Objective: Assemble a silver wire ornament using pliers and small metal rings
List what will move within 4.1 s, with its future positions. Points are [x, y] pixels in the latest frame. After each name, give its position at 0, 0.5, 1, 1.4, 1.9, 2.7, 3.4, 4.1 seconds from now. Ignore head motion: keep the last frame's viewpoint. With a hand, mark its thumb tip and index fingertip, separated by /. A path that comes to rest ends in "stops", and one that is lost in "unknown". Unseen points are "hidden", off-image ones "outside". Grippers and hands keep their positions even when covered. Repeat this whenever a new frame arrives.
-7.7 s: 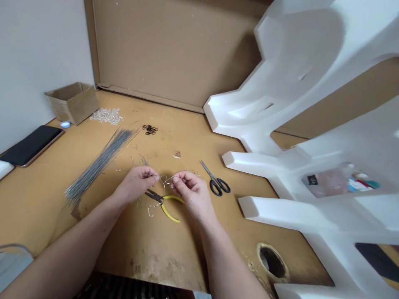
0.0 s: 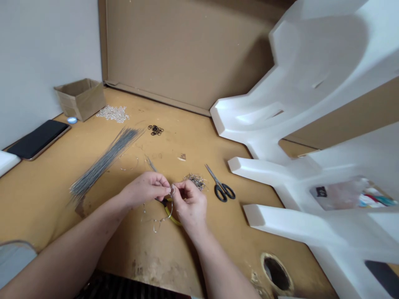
silver beaded wire hoop ornament: [158, 203] [155, 201] [157, 202] [157, 202] [155, 196] stops
left hand: [171, 190]/[168, 192] [168, 188]/[166, 190] [170, 188]/[166, 190] [169, 193]/[167, 191] [166, 184]/[165, 186] [163, 186]/[166, 183] [164, 187]/[170, 183] [167, 183]/[172, 190]
right hand: [173, 185]/[172, 191] [168, 187]/[171, 190] [170, 187]/[171, 192] [172, 187]/[172, 194] [172, 182]/[178, 184] [165, 187]/[169, 195] [169, 183]/[170, 190] [170, 185]/[171, 191]

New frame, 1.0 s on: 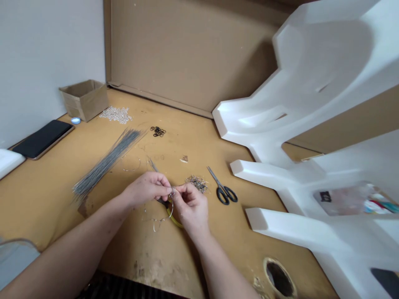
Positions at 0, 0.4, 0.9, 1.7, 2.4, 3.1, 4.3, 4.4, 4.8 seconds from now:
silver beaded wire hoop ornament: [159, 203] [159, 203] [157, 198] [158, 199] [157, 200] [159, 200] [158, 203] [157, 202] [157, 195]
left hand: [173, 190]/[168, 192] [172, 195]/[170, 193] [168, 186]/[167, 187] [165, 187]/[168, 185] [166, 189]/[172, 185] [170, 185]/[174, 192] [166, 191]/[173, 190] [166, 191]/[173, 189] [167, 185]/[174, 182]
right hand: [172, 189]/[173, 194] [174, 189]/[175, 196] [174, 184]/[180, 186] [167, 189]/[171, 197] [172, 185]/[172, 192] stops

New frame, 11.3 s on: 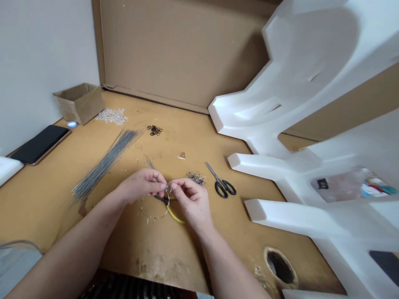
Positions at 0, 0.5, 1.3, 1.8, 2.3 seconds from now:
silver beaded wire hoop ornament: [155, 201] [154, 199] [160, 197] stops
left hand: [167, 187]/[165, 190] [165, 185]/[164, 187] [169, 178]/[166, 185] [167, 180]/[161, 179] [166, 177]/[160, 178]
right hand: [169, 184]/[169, 188] [169, 183]/[171, 189] [173, 180]/[175, 188] [176, 178]/[179, 186] [175, 178]/[179, 185]

